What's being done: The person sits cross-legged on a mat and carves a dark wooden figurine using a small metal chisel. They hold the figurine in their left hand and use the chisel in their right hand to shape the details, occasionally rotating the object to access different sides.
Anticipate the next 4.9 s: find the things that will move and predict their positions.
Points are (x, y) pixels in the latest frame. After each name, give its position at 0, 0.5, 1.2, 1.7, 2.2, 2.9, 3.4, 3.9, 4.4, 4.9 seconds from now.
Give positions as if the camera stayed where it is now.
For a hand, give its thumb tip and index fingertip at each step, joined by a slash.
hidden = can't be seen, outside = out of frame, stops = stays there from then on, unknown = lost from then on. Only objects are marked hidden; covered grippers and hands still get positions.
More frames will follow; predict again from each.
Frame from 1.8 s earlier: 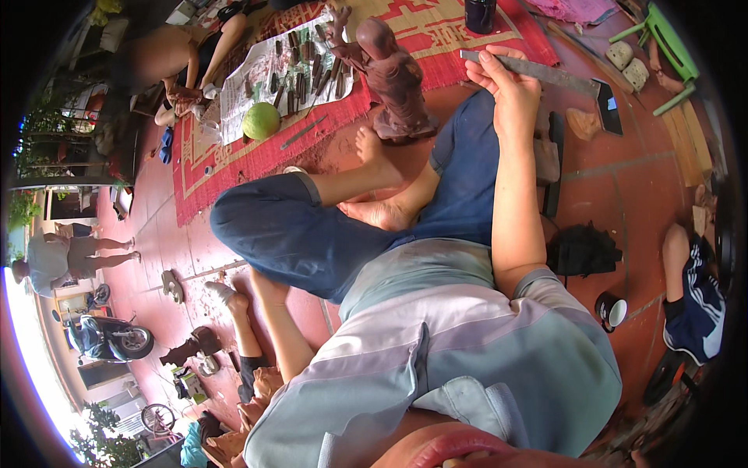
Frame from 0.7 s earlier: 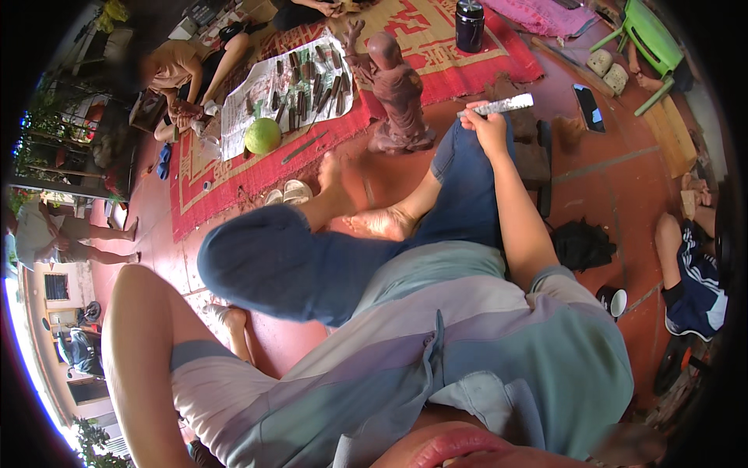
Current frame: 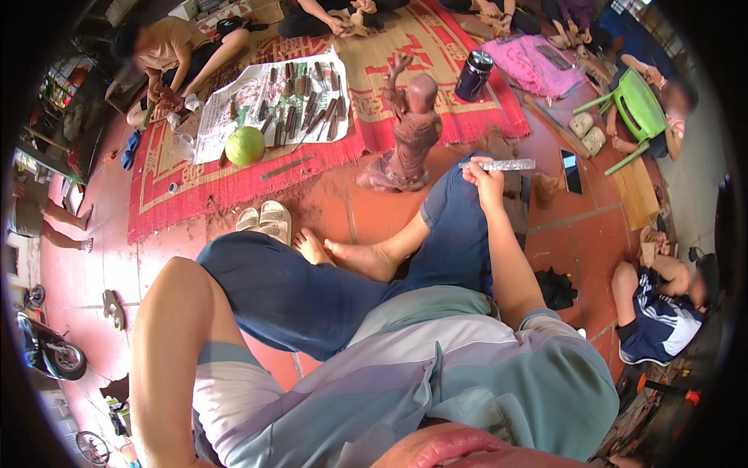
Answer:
dark wooden figurine: (411, 135) (411, 135) (411, 135) (411, 135) (404, 135) (404, 127) (399, 125) (398, 126) stops
flat metal chisel: (499, 165) (489, 164) (481, 171) (482, 129) (486, 143) (462, 131) (451, 120) (463, 110) (453, 105) (454, 115)
left hand: (373, 467)/(412, 461) (363, 445)/(397, 440) (421, 322)/(434, 312) (388, 142)/(334, 117) (405, 148)/(393, 128) (424, 139)/(384, 113) (421, 140)/(388, 111) (423, 137)/(388, 118) stops
right hand: (470, 164)/(470, 160) (462, 163)/(462, 161) (459, 169)/(458, 167) (455, 125)/(456, 118) (448, 138)/(452, 135) (432, 127)/(431, 123) (419, 118)/(421, 115) stops

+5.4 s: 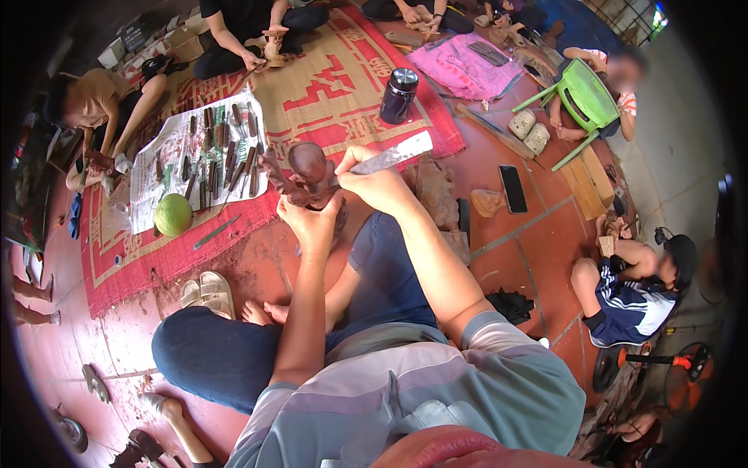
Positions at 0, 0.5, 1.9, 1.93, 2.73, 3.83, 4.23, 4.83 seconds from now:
flat metal chisel: (383, 160) (373, 164) (483, 133) (488, 130) (390, 160) (337, 143) (331, 139) (344, 138)
left hand: (337, 194)/(299, 180) (338, 194)/(299, 179) (325, 181)/(292, 167) (325, 180)/(292, 166) (337, 199)/(291, 171) (320, 187)/(279, 171) (318, 187)/(288, 167) (320, 185)/(291, 166)
right hand: (333, 179)/(337, 177) (329, 184)/(332, 181) (439, 110)/(429, 103) (451, 103)/(442, 95) (343, 175)/(348, 168) (314, 178)/(316, 169) (313, 173)/(313, 164) (317, 171)/(319, 163)

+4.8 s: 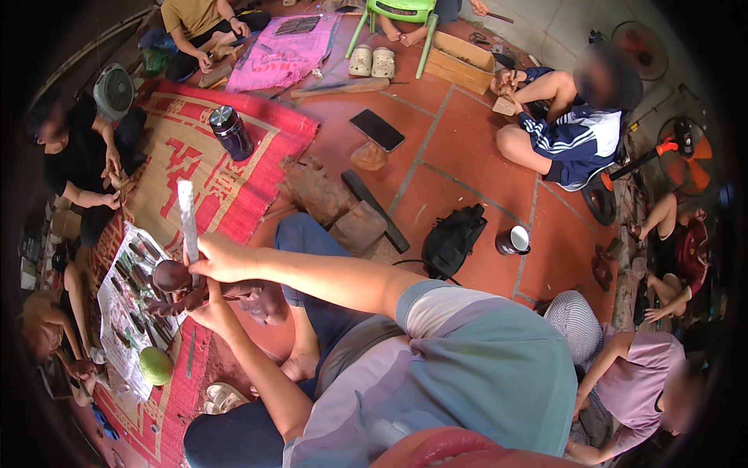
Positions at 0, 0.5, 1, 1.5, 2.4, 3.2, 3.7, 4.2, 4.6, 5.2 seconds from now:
flat metal chisel: (189, 228) (195, 228) (205, 212) (204, 229) (202, 222) (193, 221) (189, 230) (192, 225) (193, 232) (230, 194)
right hand: (192, 270)/(189, 262) (196, 271)/(194, 260) (196, 259)/(196, 251) (199, 267)/(198, 260) (193, 265)/(193, 257) (192, 263)/(192, 257) (193, 270)/(191, 264) (194, 270)/(192, 261) (196, 271)/(193, 263) (212, 233)/(213, 229)

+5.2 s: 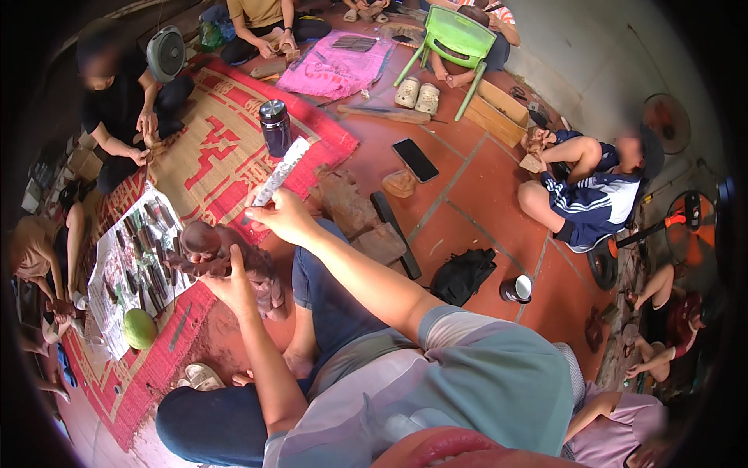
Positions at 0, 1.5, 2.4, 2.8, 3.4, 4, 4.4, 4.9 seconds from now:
flat metal chisel: (276, 180) (252, 207) (264, 213) (227, 238) (231, 217) (235, 226) (242, 218) (233, 235)
right hand: (248, 212)/(250, 208) (231, 238)/(233, 233) (219, 236)/(219, 233) (221, 252)/(220, 247) (215, 241)/(213, 236) (223, 242)/(222, 240) (222, 239)/(219, 235) (222, 247)/(222, 245)

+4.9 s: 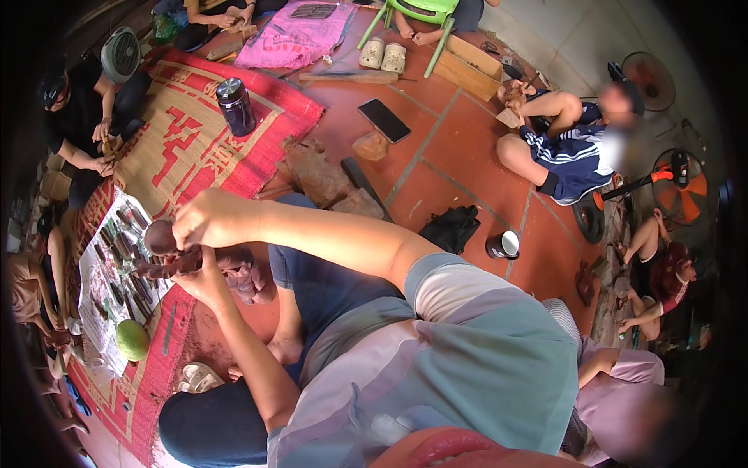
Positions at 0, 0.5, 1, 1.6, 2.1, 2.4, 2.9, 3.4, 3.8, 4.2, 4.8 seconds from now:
dark wooden figurine: (201, 257) (198, 263) (201, 259) (194, 258) (197, 260) (198, 256) (196, 263) (193, 255) (194, 249) (195, 245) (196, 243)
flat metal chisel: (193, 232) (196, 239) (192, 233) (192, 236) (204, 240) (206, 239) (185, 245) (204, 244) (214, 239) (227, 230) (230, 227)
left hand: (204, 239)/(169, 246) (201, 242)/(167, 249) (202, 240)/(169, 247) (204, 238)/(169, 248) (206, 239)/(169, 248) (208, 238)/(174, 244) (198, 244)/(168, 253) (206, 237)/(177, 242) (210, 237)/(184, 249) stops
right hand: (184, 246)/(183, 245) (193, 252)/(184, 251) (190, 246)/(185, 247) (186, 248)/(187, 245) (192, 249)/(189, 245) (193, 249)/(192, 245) (183, 252)/(180, 252) (195, 248)/(185, 246) (198, 249)/(191, 247) (192, 238)/(186, 240) (198, 235)/(191, 239)

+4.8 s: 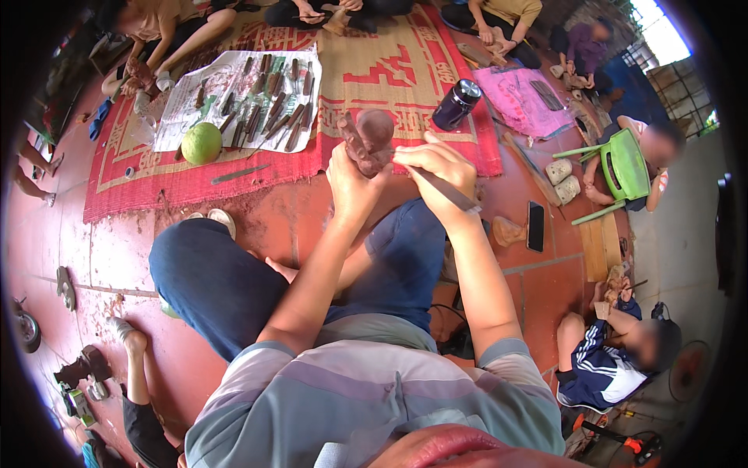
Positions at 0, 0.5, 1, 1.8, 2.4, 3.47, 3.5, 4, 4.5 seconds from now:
flat metal chisel: (437, 184) (420, 185) (442, 179) (426, 173) (419, 179) (460, 170) (451, 173) (454, 177) (419, 176)

